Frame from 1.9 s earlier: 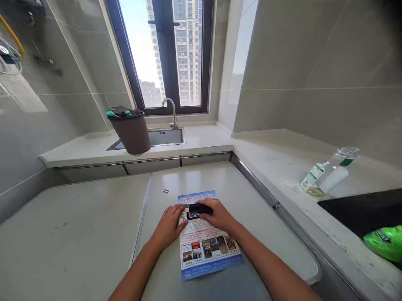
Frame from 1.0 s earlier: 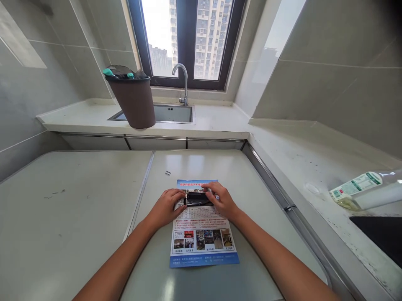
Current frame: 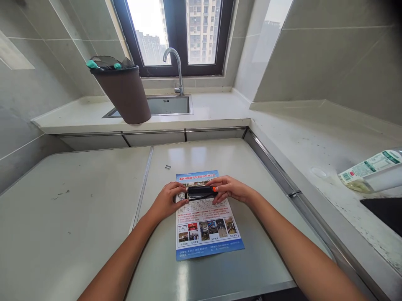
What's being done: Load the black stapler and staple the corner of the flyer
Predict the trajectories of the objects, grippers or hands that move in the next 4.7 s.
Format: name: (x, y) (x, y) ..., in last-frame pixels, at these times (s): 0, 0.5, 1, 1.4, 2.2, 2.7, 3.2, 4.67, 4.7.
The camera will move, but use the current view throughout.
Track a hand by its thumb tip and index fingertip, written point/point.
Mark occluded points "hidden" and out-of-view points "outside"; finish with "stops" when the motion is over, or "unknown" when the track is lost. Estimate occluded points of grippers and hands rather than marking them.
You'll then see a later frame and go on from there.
strip of staples: hidden hidden hidden hidden (169, 188) (160, 184) (169, 189) (228, 166) (228, 166)
left hand: (188, 201)/(189, 193) (188, 200)/(188, 193) (184, 194)/(182, 178) (170, 180)/(183, 177) (165, 176)/(178, 177) (156, 176)/(164, 172) (162, 178)/(179, 175) (148, 178)/(160, 176) (147, 178)/(160, 176)
right hand: (214, 191)/(207, 186) (204, 198)/(201, 187) (209, 191)/(199, 186) (208, 195)/(195, 192) (211, 191)/(196, 187) (202, 195)/(201, 188) (201, 192)/(201, 183) (227, 168)/(225, 164) (227, 168)/(225, 165)

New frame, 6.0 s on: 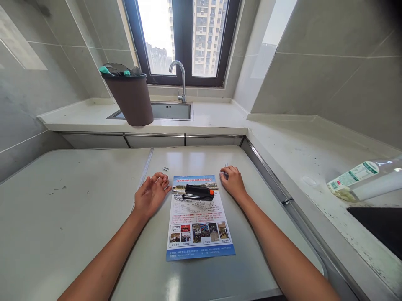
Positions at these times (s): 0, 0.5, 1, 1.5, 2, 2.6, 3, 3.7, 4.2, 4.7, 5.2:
left hand: (152, 176)/(160, 177) (153, 177)/(161, 177) (153, 176)/(161, 177) (154, 177)/(161, 177) (155, 177)/(162, 178) (156, 177)/(163, 178) (155, 177)/(163, 177) (157, 177)/(163, 178) (164, 173)/(171, 167) (170, 178)/(172, 179) (184, 189)/(189, 183)
right hand: (222, 173)/(219, 173) (222, 174)/(219, 173) (222, 174)/(219, 173) (222, 174)/(219, 173) (222, 174)/(219, 173) (222, 174)/(219, 173) (222, 174)/(220, 173) (203, 194)/(197, 185) (199, 198)/(193, 186) (200, 196)/(196, 186) (203, 191)/(198, 181)

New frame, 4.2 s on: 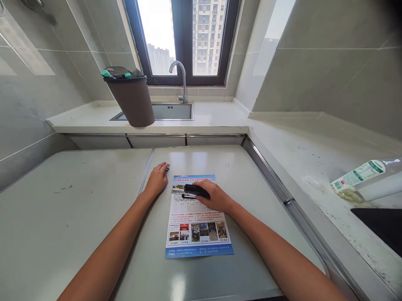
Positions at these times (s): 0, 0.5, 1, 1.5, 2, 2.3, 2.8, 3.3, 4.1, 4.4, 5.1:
black stapler: (197, 192) (198, 191) (200, 186) (199, 187) (199, 187) (200, 187) (201, 186) (198, 194) (221, 169) (220, 170) (217, 177)
strip of staples: (167, 169) hidden hidden hidden hidden hidden (183, 186) hidden hidden hidden hidden
left hand: (165, 173)/(171, 167) (169, 177)/(171, 178) (183, 188)/(188, 183) (184, 189)/(186, 187) (185, 189)/(187, 188) (185, 189)/(186, 187) (179, 188)/(180, 189) (184, 193)/(181, 191) (179, 185)/(180, 180) (175, 180)/(175, 182) (170, 176)/(169, 179)
right hand: (198, 197)/(192, 185) (199, 195)/(194, 185) (202, 191)/(197, 181) (201, 192)/(196, 182) (201, 192)/(196, 182) (201, 192)/(196, 181) (202, 191)/(198, 181) (199, 198)/(195, 188) (222, 171)/(223, 164) (220, 173)/(220, 166) (220, 180)/(215, 174)

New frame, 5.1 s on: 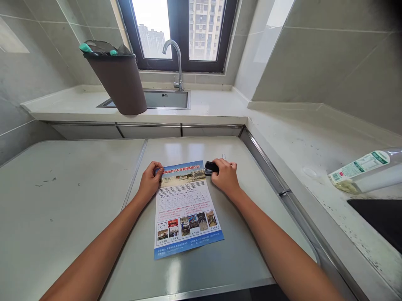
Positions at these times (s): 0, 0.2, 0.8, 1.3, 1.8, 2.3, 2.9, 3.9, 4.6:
black stapler: (213, 169) (213, 173) (210, 179) (199, 181) (197, 182) stops
right hand: (217, 172)/(211, 166) (218, 175)/(213, 172) (214, 182)/(208, 181) (202, 184)/(192, 178) (200, 185)/(190, 179) (200, 184)/(190, 179) (200, 185)/(190, 179) stops

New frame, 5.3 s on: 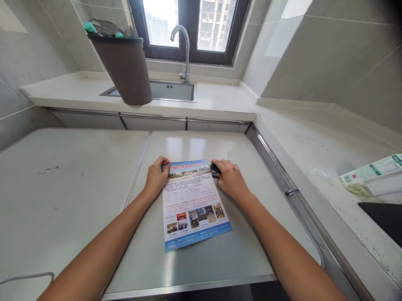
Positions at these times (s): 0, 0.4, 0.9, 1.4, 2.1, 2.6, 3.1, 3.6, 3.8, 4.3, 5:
black stapler: (216, 171) (224, 165) (196, 180) (214, 183) (229, 181) (229, 181) (229, 181) (229, 181) (229, 181) (229, 181) (179, 183)
blue and white flyer: (193, 201) (198, 200) (196, 202) (217, 196) (230, 192) (230, 192) (230, 192) (230, 192) (230, 192) (230, 192) (179, 197)
left hand: (169, 165)/(170, 166) (174, 168)/(177, 168) (173, 166)/(176, 163) (157, 158)/(147, 168) (149, 163)/(141, 169) (147, 164)/(141, 170) (149, 164)/(142, 170) (150, 163)/(142, 170) (150, 163)/(142, 170) (151, 163)/(143, 170) (127, 158)/(123, 168)
right hand: (221, 174)/(211, 163) (229, 170)/(228, 168) (198, 184)/(198, 180) (217, 188)/(214, 183) (235, 155)/(242, 162) (228, 164)/(232, 167) (228, 164)/(231, 168) (228, 164)/(231, 168) (227, 164)/(231, 168) (227, 161)/(227, 158) (175, 165)/(174, 153)

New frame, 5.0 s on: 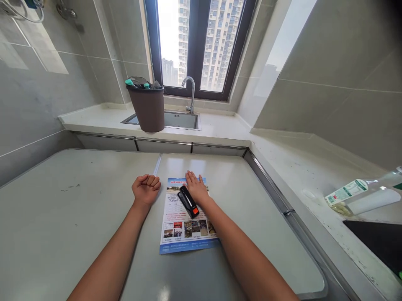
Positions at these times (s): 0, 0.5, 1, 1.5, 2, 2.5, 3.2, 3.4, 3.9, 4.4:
black stapler: (188, 201) (172, 201) stops
blue and white flyer: (188, 215) (171, 213) stops
right hand: (184, 184)/(184, 173) (172, 179)/(172, 169) (252, 181)/(255, 188) (241, 181)/(247, 188) (234, 184)/(243, 189) (234, 184)/(243, 189) (231, 186)/(238, 192) (230, 186)/(237, 192) (216, 191)/(216, 196) (182, 206)/(172, 200)

